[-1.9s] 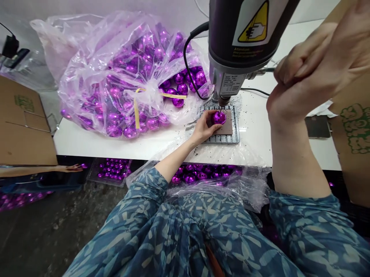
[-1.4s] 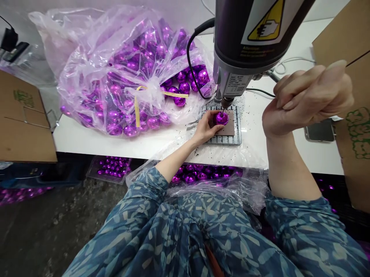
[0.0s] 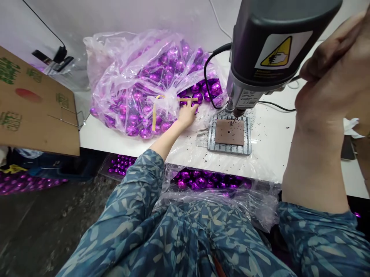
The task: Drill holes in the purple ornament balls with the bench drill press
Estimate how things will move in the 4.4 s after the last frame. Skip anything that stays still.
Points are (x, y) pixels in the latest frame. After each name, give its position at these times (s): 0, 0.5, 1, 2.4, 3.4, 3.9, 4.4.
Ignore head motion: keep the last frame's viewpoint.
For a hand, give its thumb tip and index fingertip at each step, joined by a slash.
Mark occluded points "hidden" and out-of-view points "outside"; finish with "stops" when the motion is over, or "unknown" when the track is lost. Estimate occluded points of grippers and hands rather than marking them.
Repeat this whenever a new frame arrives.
drill press feed lever: (295, 78) (295, 79) (296, 81) (284, 95) (294, 77) (299, 72) (300, 73)
purple ornament ball: (203, 113) (211, 117) (227, 124) (231, 128) (230, 129) hidden hidden
left hand: (194, 115)/(198, 109) (208, 109)/(212, 108) (229, 128)/(224, 117) (232, 136)/(230, 123) (233, 135)/(229, 123) (209, 151)/(210, 151) (220, 88)/(215, 82)
right hand: outside/(338, 51) outside/(333, 46) outside/(352, 33) (324, 102)/(305, 119) outside/(350, 30) outside/(357, 17) outside/(354, 30)

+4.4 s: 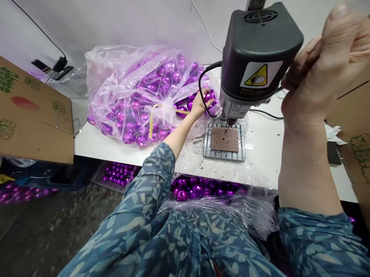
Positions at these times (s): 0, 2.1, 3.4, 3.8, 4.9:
purple ornament ball: (209, 98) (226, 136) stops
left hand: (214, 97)/(210, 92) (230, 142)/(225, 130) stops
right hand: outside/(318, 57) (342, 13)/(312, 52) (315, 20)/(318, 56) (344, 10)/(323, 53) outside/(322, 57)

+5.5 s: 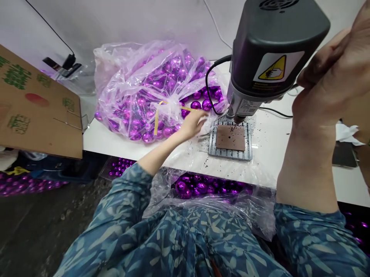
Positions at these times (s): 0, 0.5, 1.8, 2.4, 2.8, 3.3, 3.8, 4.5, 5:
drill press feed lever: (294, 86) (294, 87) (293, 91) (290, 96) (284, 102) (281, 106) (286, 100) (292, 88) (292, 90)
purple ornament ball: (206, 105) (200, 103) (229, 132) (232, 135) (232, 134) (232, 134) (231, 135) hidden hidden
purple ornament ball: (196, 106) (196, 106) (196, 106) (196, 106) (196, 106) (196, 106) (196, 106) (192, 114) (209, 121)
left hand: (210, 120)/(210, 120) (203, 100)/(199, 95) (231, 138)/(226, 127) (234, 142)/(231, 129) (233, 142)/(230, 129) (234, 142)/(230, 129) (235, 142)/(230, 129) (195, 122)/(200, 116) (206, 115)/(210, 112)
right hand: outside/(336, 58) outside/(338, 53) outside/(344, 47) outside/(330, 66) (349, 87)/(318, 118) (307, 116)/(301, 130) (352, 74)/(313, 112) outside/(335, 55) outside/(331, 61)

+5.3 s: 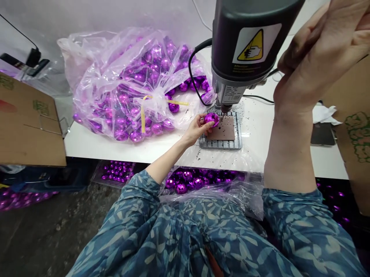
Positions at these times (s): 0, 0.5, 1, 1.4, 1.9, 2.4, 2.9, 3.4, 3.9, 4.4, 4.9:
drill press feed lever: (273, 72) (273, 73) (267, 84) (265, 87) (265, 90) (275, 70) (277, 69) (274, 72) (273, 73) (272, 75) (270, 77)
purple ornament ball: (212, 120) (220, 123) (222, 124) (222, 124) (222, 124) (212, 141) hidden hidden hidden hidden hidden
purple ornament ball: (174, 107) (174, 107) (174, 107) (174, 107) (174, 107) (174, 107) (185, 109) (197, 110) (207, 117) (218, 120) (221, 123)
left hand: (215, 122)/(210, 115) (222, 131)/(218, 117) (224, 133)/(220, 118) (224, 133)/(220, 118) (224, 133)/(220, 118) (215, 150)/(212, 140) (186, 107)/(185, 105) (193, 101)/(199, 107) (207, 114)/(205, 111) (221, 124)/(215, 116) (224, 132)/(221, 118)
right hand: outside/(321, 19) outside/(315, 24) (329, 55)/(298, 95) (299, 87)/(299, 108) (281, 104)/(279, 115) outside/(326, 24) outside/(311, 40) outside/(314, 33) outside/(312, 29) outside/(315, 36) (356, 5)/(310, 54)

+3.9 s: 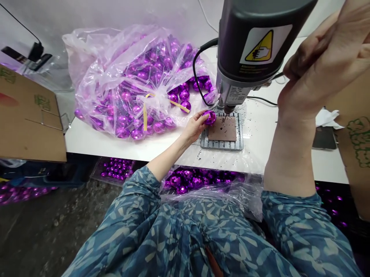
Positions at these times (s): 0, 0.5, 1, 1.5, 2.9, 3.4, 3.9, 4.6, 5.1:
drill press feed lever: (279, 75) (278, 77) (276, 79) (271, 88) hidden hidden (281, 72) (279, 75) (275, 82)
purple ornament ball: (210, 118) (220, 121) (224, 124) (223, 125) (194, 176) hidden hidden hidden hidden
purple ornament ball: (186, 107) (186, 107) (186, 107) (186, 107) (186, 107) (195, 111) (200, 114) (223, 124) (225, 124)
left hand: (210, 114)/(208, 111) (223, 125)/(217, 116) (225, 133)/(223, 119) (224, 133)/(222, 119) (199, 184)/(200, 174) (186, 114)/(186, 108) (197, 109)/(200, 107) (225, 130)/(222, 117) (226, 133)/(222, 119)
right hand: outside/(321, 32) outside/(323, 39) (369, 9)/(318, 57) (317, 78)/(296, 106) unknown

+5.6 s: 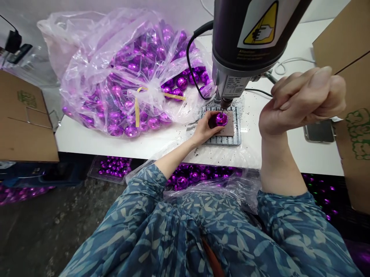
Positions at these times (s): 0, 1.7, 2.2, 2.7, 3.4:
drill press feed lever: (271, 78) hidden (282, 61) (281, 62) (280, 63)
purple ornament ball: (177, 94) hidden (199, 109) (215, 114) (220, 120)
left hand: (223, 127)/(220, 114) (189, 99)/(186, 90) (195, 100)/(199, 97) (218, 118)/(213, 108) (223, 128)/(220, 113)

